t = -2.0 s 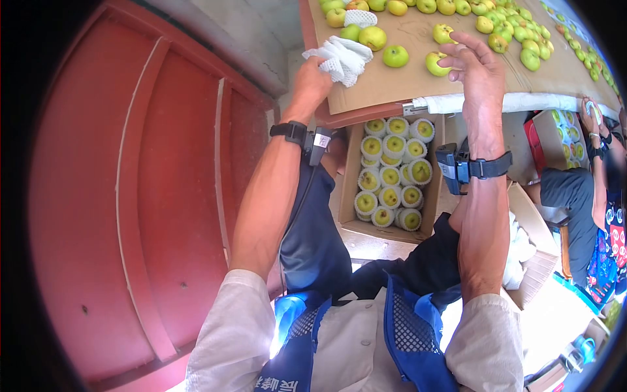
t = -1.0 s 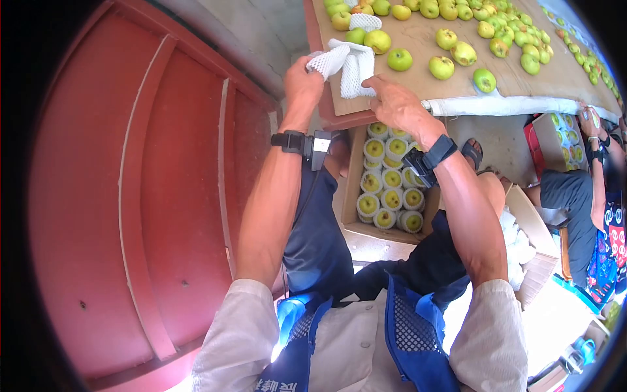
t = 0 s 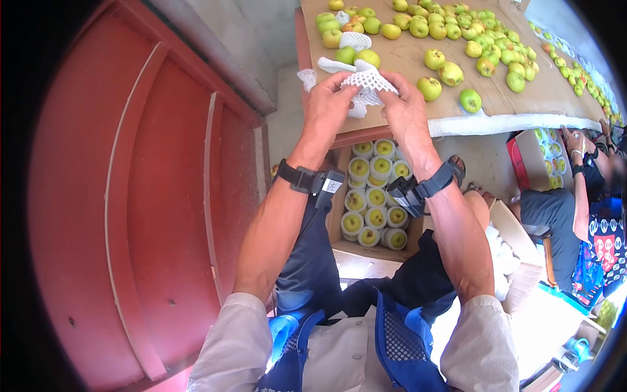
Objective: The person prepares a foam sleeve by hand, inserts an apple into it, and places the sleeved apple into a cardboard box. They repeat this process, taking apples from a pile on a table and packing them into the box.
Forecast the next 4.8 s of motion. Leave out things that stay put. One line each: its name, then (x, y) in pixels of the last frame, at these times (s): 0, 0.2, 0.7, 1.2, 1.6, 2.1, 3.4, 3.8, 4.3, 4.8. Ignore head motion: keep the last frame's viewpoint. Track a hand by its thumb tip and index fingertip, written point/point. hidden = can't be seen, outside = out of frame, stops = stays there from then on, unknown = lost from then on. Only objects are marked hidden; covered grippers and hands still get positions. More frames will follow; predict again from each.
white foam net sleeve: (368, 82) (366, 81) (369, 83) (378, 78) (377, 79) (371, 82) (363, 87) (370, 90) (378, 91) (388, 102)
left hand: (356, 85)/(363, 79) (350, 76)/(360, 76) (342, 66)/(359, 63) (359, 88)/(364, 72) (352, 83)/(361, 71) (355, 86)/(366, 74) (349, 81)/(351, 69) (360, 86)/(359, 75) (359, 85)/(369, 73) (363, 84)/(379, 80)
right hand: (376, 91)/(376, 77) (381, 88)/(376, 80) (393, 77)/(380, 77) (408, 69)/(390, 65) (402, 74)/(388, 70) (393, 77)/(387, 77) (369, 99)/(366, 86) (382, 86)/(370, 80) (400, 79)/(384, 75) (407, 86)/(391, 82)

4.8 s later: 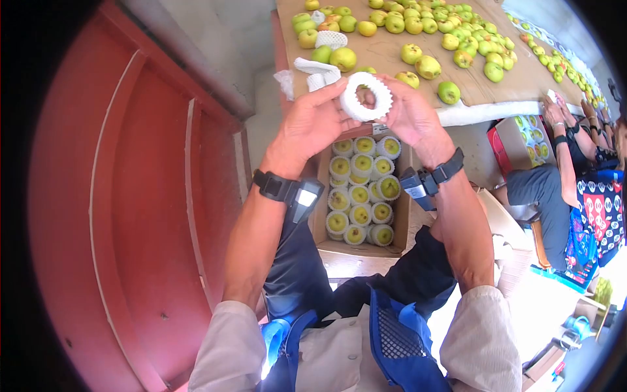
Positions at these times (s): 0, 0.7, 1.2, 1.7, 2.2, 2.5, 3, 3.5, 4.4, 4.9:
white foam net sleeve: (366, 97) (326, 81) (323, 78) (339, 77) (374, 84) (379, 82) (388, 86) (389, 91) stops
yellow-green apple with a blemish: (408, 80) (405, 81) (388, 95) (391, 101) (391, 101) (391, 101) (391, 101) (390, 90) (392, 89) (392, 86)
left hand: (340, 80)/(356, 76) (304, 70)/(315, 61) (301, 68)/(313, 57) (314, 67)/(330, 56) (351, 70)/(369, 68) (357, 69)/(374, 66) (368, 74)/(375, 72) (374, 84)/(377, 88) (373, 82)/(377, 85) (369, 79)/(374, 80)
right hand: (385, 80)/(368, 77) (398, 80)/(417, 68) (391, 105)/(389, 81) (390, 82)/(397, 67) (398, 67)/(378, 70) (403, 63)/(385, 64) (407, 69)/(398, 70) (397, 73)/(397, 76) (401, 72)/(401, 75) (404, 67)/(405, 68)

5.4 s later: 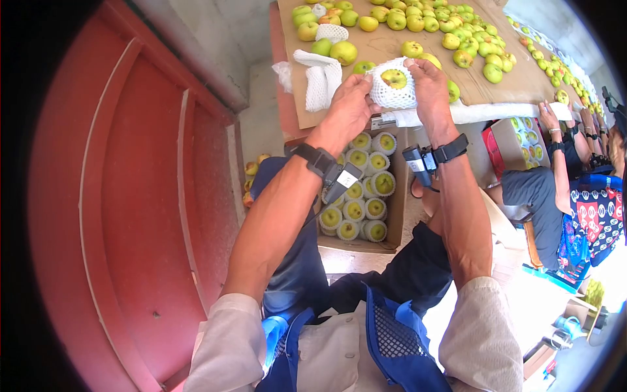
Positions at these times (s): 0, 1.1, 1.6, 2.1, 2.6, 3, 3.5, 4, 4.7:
white foam net sleeve: (394, 84) (402, 81) (404, 85) (408, 96) (393, 80) (395, 82) (399, 89) (397, 81) (383, 105)
yellow-green apple with a blemish: (394, 79) (403, 76) (405, 81) (407, 94) (395, 78) (397, 79) (401, 87) (398, 78) (385, 104)
left hand: (370, 77)/(377, 78) (374, 77)/(382, 75) (381, 69)/(393, 73) (394, 86)/(401, 84) (388, 77)/(388, 69) (385, 76)/(393, 73) (393, 85)/(401, 79) (386, 76)/(396, 75) (374, 97)/(382, 95)
right hand: (408, 62)/(405, 63) (418, 54)/(413, 53) (414, 52)/(410, 52) (407, 56)/(399, 50) (421, 54)/(409, 56) (423, 51)/(415, 52) (423, 50)/(410, 50) (440, 63)/(425, 60) (396, 89)/(401, 78)

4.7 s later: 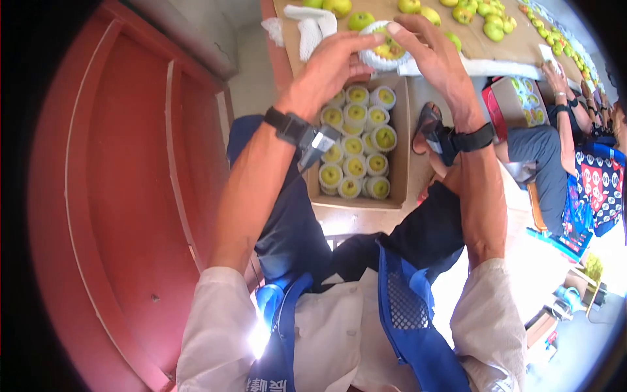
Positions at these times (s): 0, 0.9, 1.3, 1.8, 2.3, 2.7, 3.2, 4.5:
white foam net sleeve: (384, 46) (382, 116) (377, 136) (357, 142) (357, 139) (357, 137) (361, 138) (354, 110)
yellow-green apple with a blemish: (387, 44) (387, 112) (380, 131) (358, 139) (358, 136) (358, 135) (362, 136) (354, 109)
left hand: (375, 37)/(382, 37) (355, 67)/(341, 55) (334, 57)/(329, 47) (332, 53)/(325, 43) (327, 49)/(323, 40) (320, 45)/(320, 35) (278, 27)/(279, 20) (327, 22)/(331, 21)
right hand: (399, 27)/(402, 21) (375, 123)/(385, 104) (371, 142)/(378, 119) (351, 150)/(361, 130) (351, 145)/(365, 131) (351, 143)/(366, 130) (355, 133)/(366, 121) (343, 35)/(341, 29)

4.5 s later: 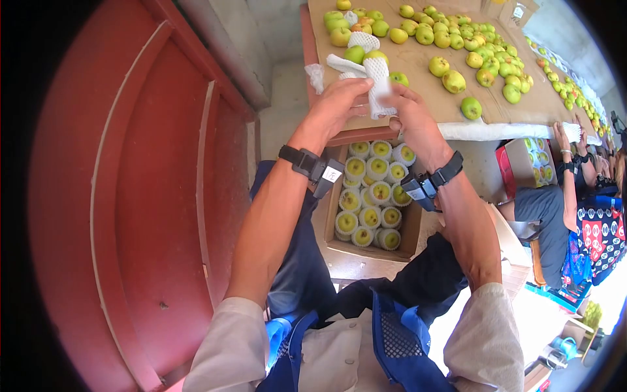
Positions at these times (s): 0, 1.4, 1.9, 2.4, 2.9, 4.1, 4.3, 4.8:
white foam net sleeve: (378, 85) (389, 79) (395, 85) (404, 86) (394, 84) (398, 88) (404, 92) (401, 98)
left hand: (371, 84)/(373, 82) (370, 84)/(370, 73) (375, 88)/(378, 78) (406, 105)/(387, 73) (380, 96)/(382, 77) (387, 88)/(393, 75) (389, 97)/(392, 85) (382, 94)/(389, 88)
right hand: (384, 100)/(381, 92) (404, 87)/(396, 86) (405, 89)/(396, 85) (403, 90)/(405, 78) (395, 101)/(397, 83) (425, 80)/(410, 83) (428, 80)/(413, 82) (425, 85)/(407, 83)

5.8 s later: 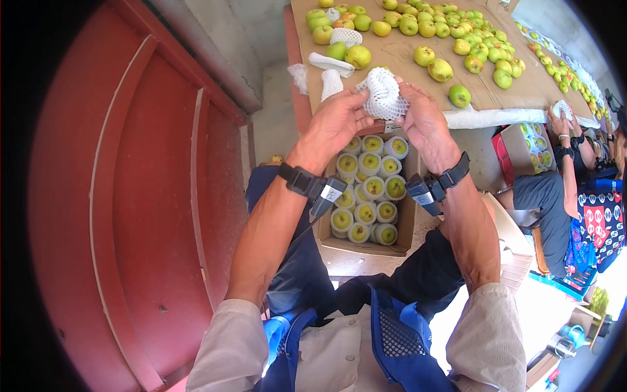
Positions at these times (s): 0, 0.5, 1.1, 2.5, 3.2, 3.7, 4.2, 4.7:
white foam net sleeve: (382, 93) (388, 95) (368, 85) (380, 88) (387, 105) (380, 110) (366, 85) (368, 84)
left hand: (366, 92)/(373, 86) (366, 86)/(359, 85) (360, 85)/(362, 72) (356, 88)/(359, 71) (364, 88)/(381, 84) (369, 95)/(378, 93) (348, 71)/(355, 66) (347, 71)/(352, 64)
right hand: (401, 83)/(390, 80) (400, 80)/(390, 81) (398, 72)/(391, 69) (403, 79)/(393, 74) (406, 91)/(386, 85) (394, 102)/(379, 101) (458, 80)/(457, 75) (457, 98)/(465, 81)

